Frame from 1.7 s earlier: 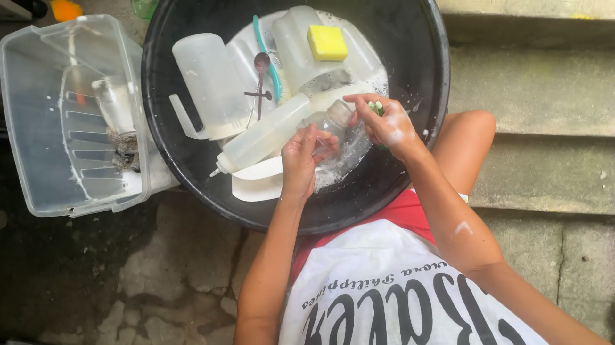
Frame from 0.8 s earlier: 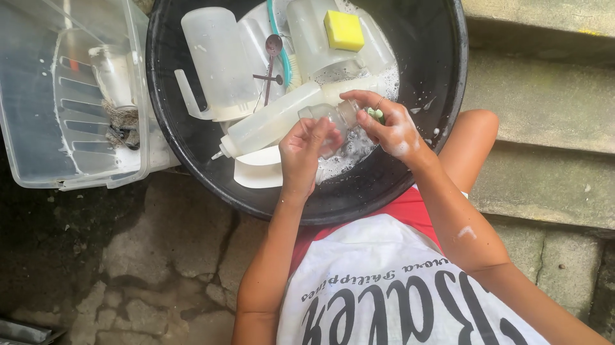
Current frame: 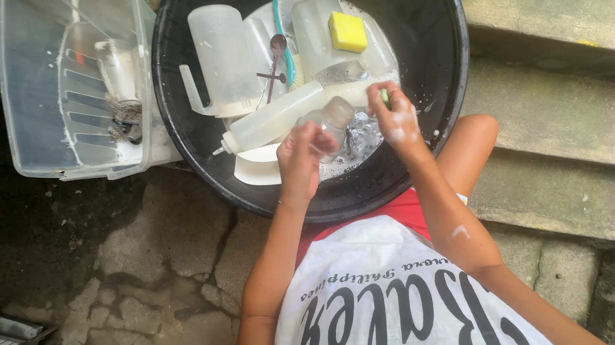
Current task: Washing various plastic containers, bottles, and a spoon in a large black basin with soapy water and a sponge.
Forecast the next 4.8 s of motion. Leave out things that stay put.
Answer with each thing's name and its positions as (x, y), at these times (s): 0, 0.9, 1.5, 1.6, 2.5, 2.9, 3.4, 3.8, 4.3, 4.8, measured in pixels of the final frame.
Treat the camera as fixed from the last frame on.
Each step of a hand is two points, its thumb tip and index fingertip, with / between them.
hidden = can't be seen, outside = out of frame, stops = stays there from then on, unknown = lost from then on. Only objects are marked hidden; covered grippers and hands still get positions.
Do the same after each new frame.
small clear jar: (325, 127) (270, 134) (269, 121) (291, 128) (362, 85) outside outside outside hidden hidden
small green brush: (384, 97) (281, 89) (392, 96) (402, 98) (420, 149) hidden hidden hidden outside (387, 95)
left hand: (312, 127)/(320, 130) (255, 139)/(261, 138) (282, 147)/(280, 139) (289, 146)/(289, 142) (361, 105)/(358, 91) (410, 45)/outside (311, 120)/(289, 97) (323, 111)/(305, 90) (332, 104)/(325, 88) (329, 70)/(339, 70)
right hand: (371, 90)/(370, 94) (293, 90)/(287, 80) (394, 97)/(401, 87) (406, 99)/(410, 89) (384, 117)/(407, 80) outside outside outside outside (365, 93)/(380, 45)

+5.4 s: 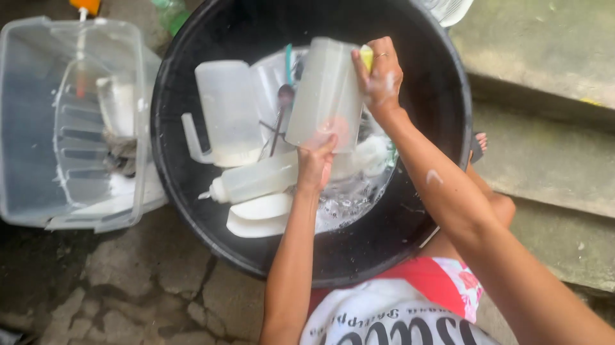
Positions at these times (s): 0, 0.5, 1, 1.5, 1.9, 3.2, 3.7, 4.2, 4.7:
yellow sponge: (366, 59) (414, 86) (426, 139) (407, 123) (397, 93) hidden (377, 124) (459, 153) (452, 141)
tall clear plastic container: (325, 103) (330, 106) (325, 99) (333, 93) (338, 111) (308, 154) (324, 148) (388, 147) (379, 126)
wide clear plastic container: (331, 72) (346, 82) (331, 75) (329, 71) (349, 82) hidden (366, 98) stops
grey rag: (120, 155) (120, 155) (120, 155) (120, 155) (120, 155) (120, 155) (120, 155) (189, 169) (168, 47)
small whitish plastic bottle: (363, 156) (363, 156) (368, 142) (359, 161) stops
left hand: (334, 135)/(328, 114) (315, 124)/(301, 114) (375, 164)/(366, 141) (324, 109)/(325, 102) (326, 136)/(321, 132) (256, 182)/(262, 173) (271, 161)/(273, 157) (168, 152)/(146, 150) (149, 25)/(121, 16)
right hand: (346, 68)/(361, 59) (397, 79)/(401, 86) (448, 121)/(443, 120) (393, 115)/(404, 117) (377, 92)/(380, 63) unknown

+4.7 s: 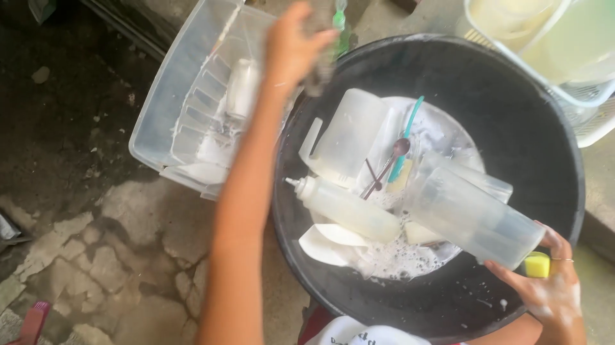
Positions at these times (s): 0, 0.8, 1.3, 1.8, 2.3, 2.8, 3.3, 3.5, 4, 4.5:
small clear jar: hidden hidden hidden hidden outside (381, 323) outside outside outside hidden
yellow sponge: (536, 265) (519, 199) (414, 195) (437, 249) stops
tall clear plastic container: (473, 217) (451, 182) (398, 207) (411, 217) (416, 237) (416, 237) (416, 237) (416, 237) hidden hidden
grey rag: (322, 53) (364, 40) stops
left hand: (333, 35)/(310, 13) (391, 189)/(388, 179) (428, 244)/(418, 210) (428, 238)/(406, 210) (456, 264)/(447, 257) (350, 340)/(362, 319) outside outside outside outside
right hand: (491, 267)/(543, 234) (487, 225)/(496, 199) (431, 204)/(454, 195) outside outside (401, 336)/outside (301, 309)/(323, 293) (308, 305)/(327, 283) outside/(291, 314) outside

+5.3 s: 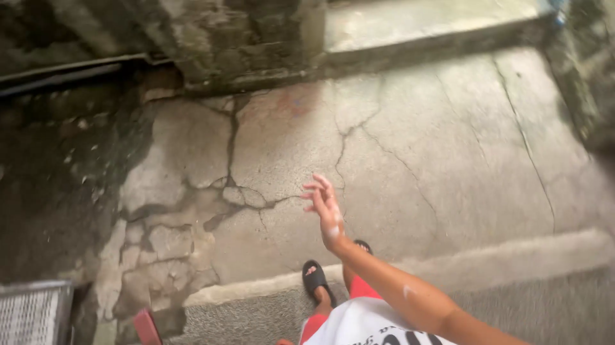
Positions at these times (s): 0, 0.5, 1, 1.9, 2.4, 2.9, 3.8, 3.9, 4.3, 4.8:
yellow sponge: (338, 52) (338, 52) (338, 52) (353, 52) (330, 51) (303, 49) hidden hidden hidden (328, 24)
tall clear plastic container: hidden hidden hidden (322, 64) (330, 36) (311, 32) (303, 46) (316, 42) (312, 55) (319, 52)
right hand: (317, 189)/(314, 174) (331, 190)/(327, 190) (341, 156)/(342, 149) (354, 46)/(351, 35) (312, 16)/(323, 23) (318, 13)/(320, 15) (313, 9)/(315, 9) (318, 4)/(319, 9) outside (319, 13)/(330, 12)

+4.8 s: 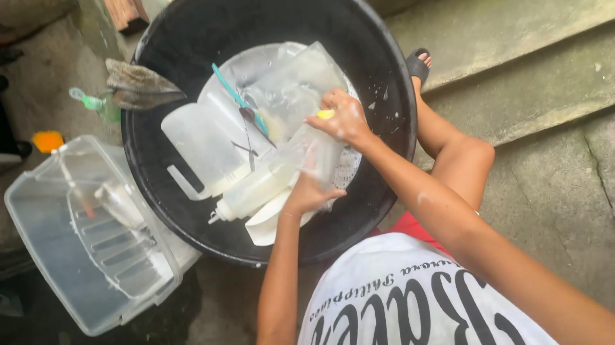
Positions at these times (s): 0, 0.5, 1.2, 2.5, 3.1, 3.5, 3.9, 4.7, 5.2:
yellow sponge: (326, 114) (296, 161) hidden (292, 154) (280, 149) (322, 141) (325, 152) (283, 172) (279, 158)
tall clear plastic container: (317, 155) (289, 137) (315, 139) (276, 166) (291, 174) (290, 174) (287, 175) (326, 179) (320, 173)
left hand: (319, 188)/(318, 152) (313, 179)/(302, 138) (313, 185)/(317, 162) (300, 192)/(298, 174) (306, 208)/(320, 195) (253, 209)/(236, 182) (224, 179)/(252, 151) (280, 192)/(253, 155) (274, 188)/(239, 157)
right hand: (305, 128)/(322, 117) (306, 100)/(316, 98) (306, 95)/(309, 86) (291, 140)/(288, 130) (288, 155)/(283, 142) (306, 143)/(324, 137) (322, 173)/(330, 140) (309, 167)/(294, 156) (294, 177)/(283, 152)

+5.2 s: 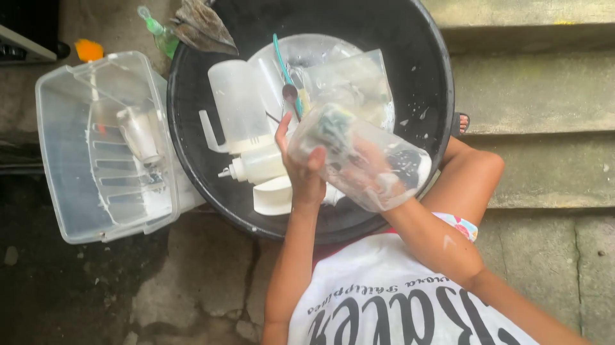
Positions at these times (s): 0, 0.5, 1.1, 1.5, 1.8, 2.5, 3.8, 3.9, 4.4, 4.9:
yellow sponge: (332, 129) (327, 126) (363, 151) (342, 175) (324, 148) (319, 153) (309, 145) (309, 142) (326, 158) (331, 188)
tall clear plastic container: (359, 158) (370, 159) (384, 177) (374, 175) (367, 166) (367, 168) (364, 164) (363, 163) (350, 157) (323, 153)
left hand: (322, 151)/(292, 118) (323, 147)/(301, 117) (355, 175)/(312, 124) (339, 174)/(309, 123) (345, 177)/(301, 126) (358, 176)/(302, 119) (320, 150)/(300, 125) (314, 147)/(297, 124) (299, 142)/(298, 127) (281, 141)/(283, 124)
right hand: (332, 156)/(327, 131) (351, 158)/(351, 137) (352, 175)/(353, 147) (359, 167)/(348, 146) (350, 158)/(345, 142) (363, 169)/(339, 152) (334, 165)/(330, 146) (327, 180)/(331, 150) (326, 169)/(325, 156) (335, 196)/(331, 183)

